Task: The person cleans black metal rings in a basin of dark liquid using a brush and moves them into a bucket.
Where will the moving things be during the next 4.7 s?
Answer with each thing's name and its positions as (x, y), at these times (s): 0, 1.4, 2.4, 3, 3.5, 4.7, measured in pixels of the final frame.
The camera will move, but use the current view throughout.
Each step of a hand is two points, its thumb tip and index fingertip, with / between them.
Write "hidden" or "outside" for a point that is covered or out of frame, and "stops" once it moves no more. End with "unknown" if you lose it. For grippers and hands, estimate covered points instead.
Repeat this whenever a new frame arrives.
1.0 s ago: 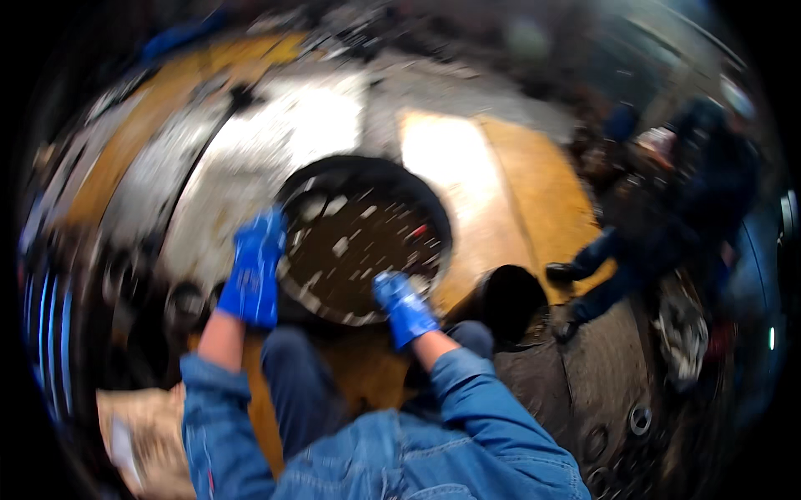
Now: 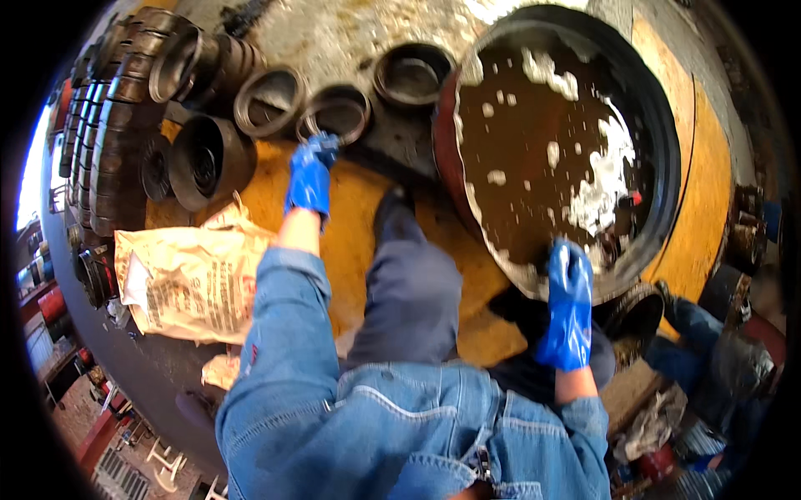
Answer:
left hand: (320, 140)/(328, 134) (329, 125)/(334, 125) (485, 94)/(474, 86) (528, 243)/(525, 226) (524, 266)/(521, 250) (525, 266)/(520, 252)
right hand: (562, 252)/(559, 245) (559, 255)/(557, 251) (563, 235)/(565, 225) (642, 320)/(641, 316) (595, 313)/(586, 307) (580, 303)/(585, 290)

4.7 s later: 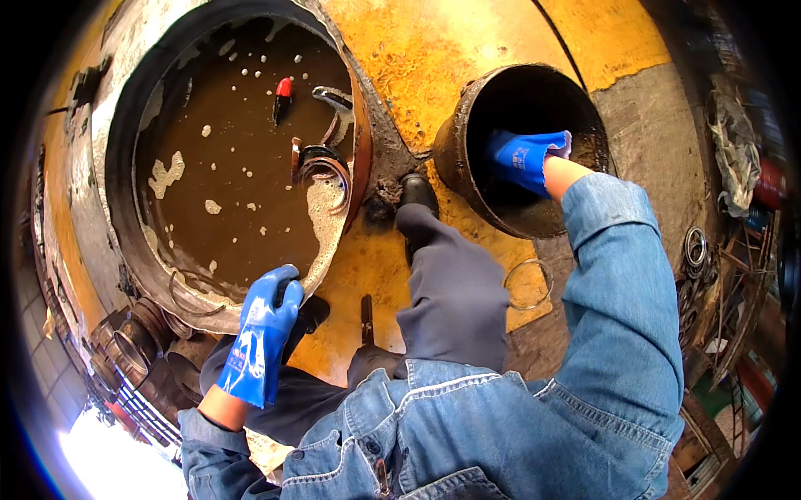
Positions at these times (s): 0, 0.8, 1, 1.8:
bunch of thin black metal rings: hidden (601, 112) (403, 80) (183, 279)
left hand: (294, 286)/(291, 273) (289, 255)/(281, 232) (181, 252)/(191, 226) (121, 288)/(124, 262)
right hand: (484, 169)/(483, 147) (600, 86)/(588, 75) (445, 35)/(427, 25) (208, 277)/(211, 255)

